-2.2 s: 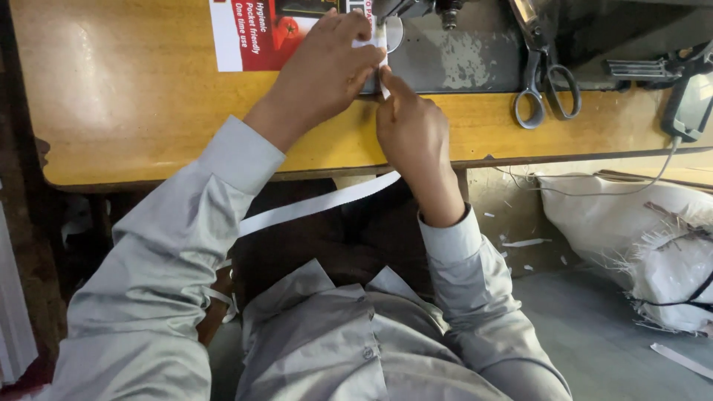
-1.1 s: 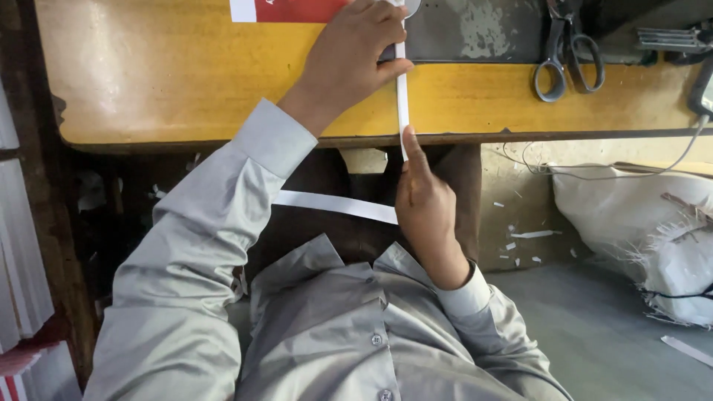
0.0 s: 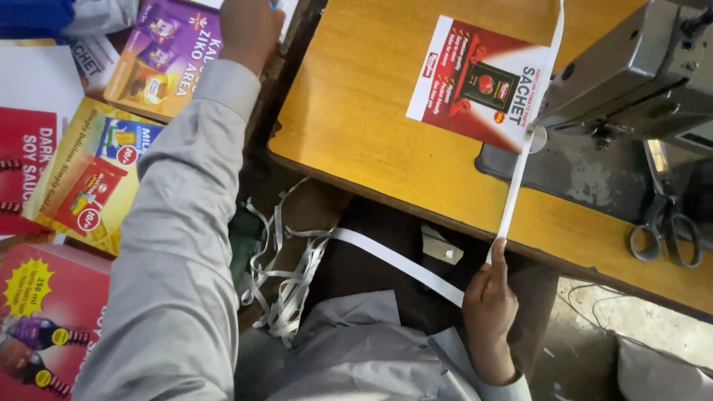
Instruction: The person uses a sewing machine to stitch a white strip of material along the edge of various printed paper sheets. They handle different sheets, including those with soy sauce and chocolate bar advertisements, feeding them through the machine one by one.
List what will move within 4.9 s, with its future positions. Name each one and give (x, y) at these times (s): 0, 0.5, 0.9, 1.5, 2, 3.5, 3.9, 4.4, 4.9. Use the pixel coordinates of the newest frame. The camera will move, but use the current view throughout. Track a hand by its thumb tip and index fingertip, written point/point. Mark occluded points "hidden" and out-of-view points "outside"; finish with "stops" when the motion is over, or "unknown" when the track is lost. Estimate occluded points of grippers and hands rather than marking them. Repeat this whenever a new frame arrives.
yellow and blue Zesta jar advertisement sheet: hidden hidden (451, 207) (442, 203) (444, 205) (441, 201) (445, 184) (455, 163) (458, 149)
long white fabric strip: (494, 251) (494, 258) (512, 254) (500, 285) (501, 272) (499, 258) (503, 246) (511, 235) (502, 245)
right hand: (488, 269)/(501, 243) (490, 272)/(501, 243) (511, 271)/(518, 240) (517, 280)/(513, 249) (499, 277)/(511, 251) (497, 276)/(506, 250) (503, 258)/(513, 234) (514, 238)/(517, 215) (503, 258)/(515, 228)

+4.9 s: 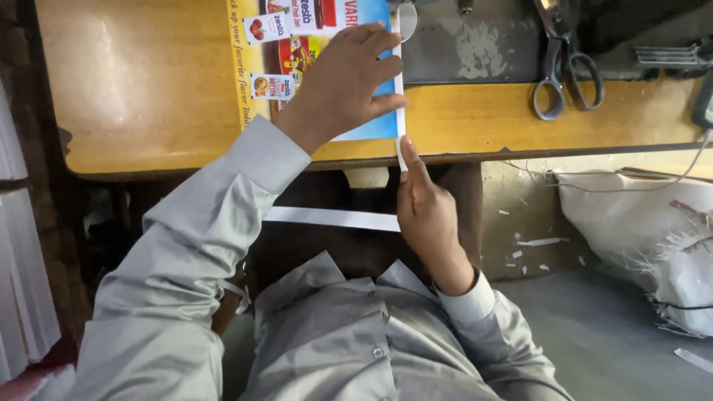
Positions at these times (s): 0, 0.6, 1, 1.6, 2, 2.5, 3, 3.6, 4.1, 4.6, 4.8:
yellow and blue Zesta jar advertisement sheet: (315, 65) (312, 36) (309, 19) outside outside outside stops
purple and orange chocolate advertisement sheet: outside outside outside outside outside outside outside outside outside (155, 47) (285, 114)
long white fabric strip: (402, 165) (402, 199) (406, 178) (403, 174) (413, 162) (408, 158) (405, 168) (403, 176) (404, 187) (410, 194) (410, 198)
left hand: (405, 102)/(394, 72) (384, 110)/(392, 109) (365, 73)/(390, 77) (385, 73)/(393, 62) (413, 89)/(409, 75) (357, 129)/(347, 98) (10, 118)/outside outside outside (146, 134)/(151, 114) (368, 177)/(354, 153)
right hand: (408, 179)/(407, 141) (413, 151)/(403, 113) (410, 117)/(399, 81) (407, 103)/(403, 78) (415, 189)/(417, 148) (411, 197)/(406, 162) (402, 197)/(408, 163) (401, 199)/(404, 166) (401, 203)/(405, 166) (411, 204)/(414, 166) (413, 204)/(414, 169)

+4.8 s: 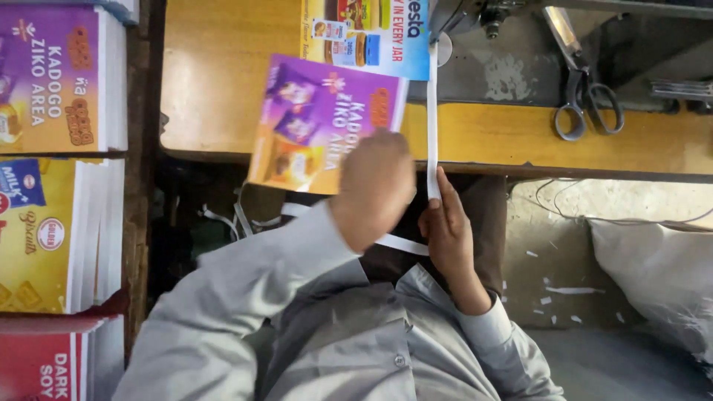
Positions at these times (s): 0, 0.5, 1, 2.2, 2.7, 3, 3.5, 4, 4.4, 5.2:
purple and orange chocolate advertisement sheet: (329, 126) (366, 146) (368, 144) (370, 119) (369, 94) (369, 87) (369, 78) (367, 83) (366, 80) (369, 31)
long white fabric strip: (433, 195) (438, 193) (438, 190) (435, 162) (435, 142) (436, 138) (437, 169) (431, 176) (431, 175) (435, 181)
left hand: (397, 172)/(387, 150) (435, 177)/(425, 147) (426, 136)/(428, 114) (435, 121)/(434, 90) (434, 105)/(430, 74) (433, 95)/(431, 63) (447, 115)/(427, 96) (436, 132)/(432, 109) (431, 152)/(424, 133) (426, 86)/(422, 85)
right hand: (435, 200)/(438, 170) (442, 195)/(440, 167) (436, 199)/(444, 168) (438, 177)/(440, 147) (437, 157)/(438, 129) (439, 146)/(441, 121) (438, 177)/(441, 147) (431, 189)/(435, 157) (434, 192)/(434, 158) (441, 126)/(437, 100)

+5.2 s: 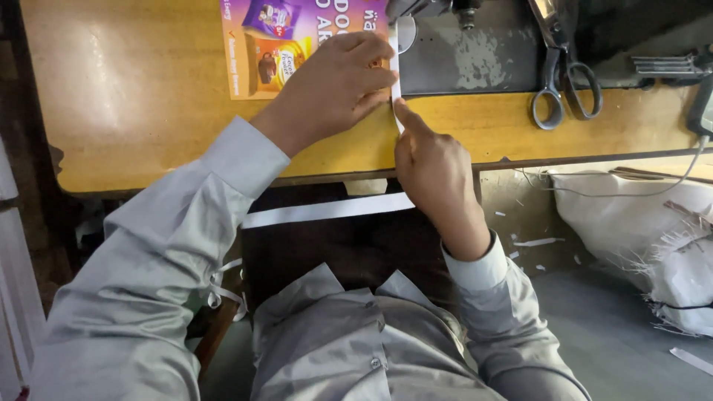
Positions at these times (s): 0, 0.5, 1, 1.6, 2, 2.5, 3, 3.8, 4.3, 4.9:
purple and orange chocolate advertisement sheet: (306, 36) (302, 18) (305, 31) (293, 60) (300, 50) stops
yellow biscuit advertisement sheet: outside outside outside outside outside outside outside (161, 135) (318, 152) (325, 152)
long white fabric strip: (405, 200) (410, 179) (405, 214) (405, 194) (401, 194) (394, 199) (395, 201) (400, 213) (411, 272) (413, 237)
left hand: (387, 90)/(381, 89) (385, 71)/(383, 59) (388, 78)/(386, 80) (405, 107)/(382, 88) (407, 177)/(404, 142) (260, 239)/(239, 216) outside (197, 215)/(195, 190) (412, 193)/(400, 179) (395, 157)/(396, 133)
right hand: (407, 137)/(400, 103) (406, 108)/(398, 76) (411, 148)/(401, 117) (410, 212)/(407, 174) (404, 213)/(402, 182) (396, 220)/(389, 187) (398, 224)/(394, 190) (401, 226)/(402, 188) (425, 220)/(412, 191) (425, 227)/(414, 187)

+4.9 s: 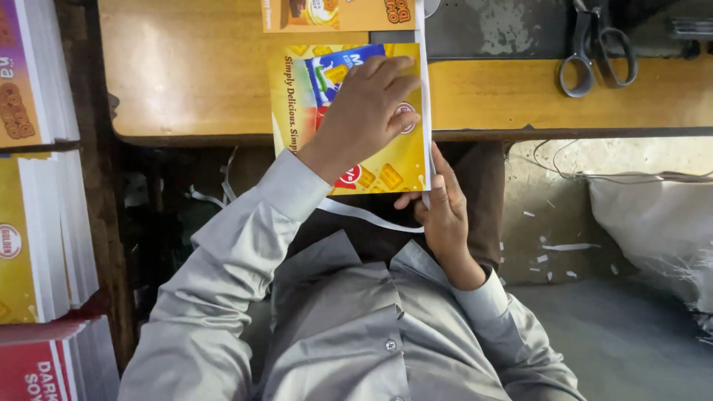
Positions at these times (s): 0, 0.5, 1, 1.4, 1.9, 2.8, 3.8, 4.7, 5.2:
yellow biscuit advertisement sheet: (349, 119) (347, 120) (346, 120) (344, 117) (346, 90) (342, 60) (343, 54) outside outside
long white fabric strip: (429, 192) (428, 177) (423, 174) (423, 167) (428, 144) (426, 143) (425, 154) (423, 155) (426, 143)
left hand: (414, 112)/(415, 86) (415, 107)/(414, 85) (431, 116)/(419, 78) (429, 112)/(419, 72) (428, 86)/(418, 48) (430, 56)/(419, 32) (427, 118)/(421, 86) (413, 59)/(416, 56) (414, 43)/(423, 31)
right hand: (440, 178)/(432, 145) (425, 181)/(432, 149) (426, 187)/(426, 155) (428, 179)/(426, 147) (431, 156)/(430, 124) (427, 148)/(430, 115) (432, 172)/(427, 132) (431, 92)/(424, 63) (427, 68)/(424, 51)

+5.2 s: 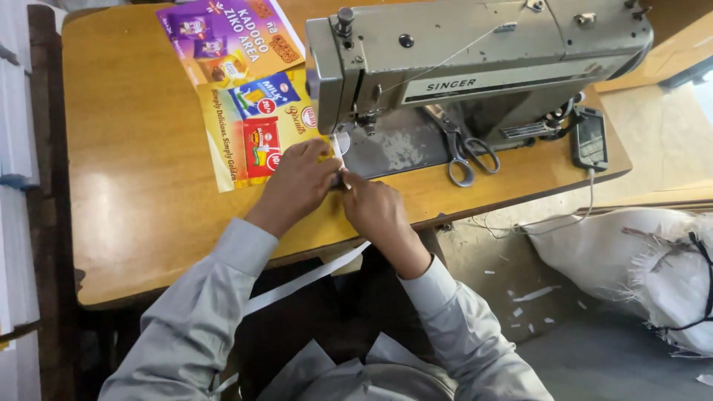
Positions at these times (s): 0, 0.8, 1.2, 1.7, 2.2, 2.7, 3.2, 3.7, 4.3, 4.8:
yellow biscuit advertisement sheet: (265, 128) (269, 144) (268, 158) stops
red soy sauce advertisement sheet: outside outside outside outside outside outside (221, 222) (285, 224) (297, 237) (297, 239)
long white fabric strip: (363, 246) (364, 247) (361, 240) (366, 260) (360, 269) (361, 267) (366, 264) (368, 268) stops
left hand: (334, 176)/(339, 167) (354, 190)/(339, 180) (360, 217)/(346, 199) outside outside outside (281, 205)/(283, 190) (321, 230)/(314, 207) (340, 224)/(329, 213) (336, 209)/(353, 189)
right hand: (348, 192)/(344, 179) (371, 265)/(364, 232) (373, 274)/(363, 241) (377, 272)/(365, 245) (370, 279)/(358, 255) (369, 282)/(360, 253) (370, 278)/(364, 249) (369, 275)/(366, 246) (374, 277)/(373, 248) (374, 277)/(372, 250)

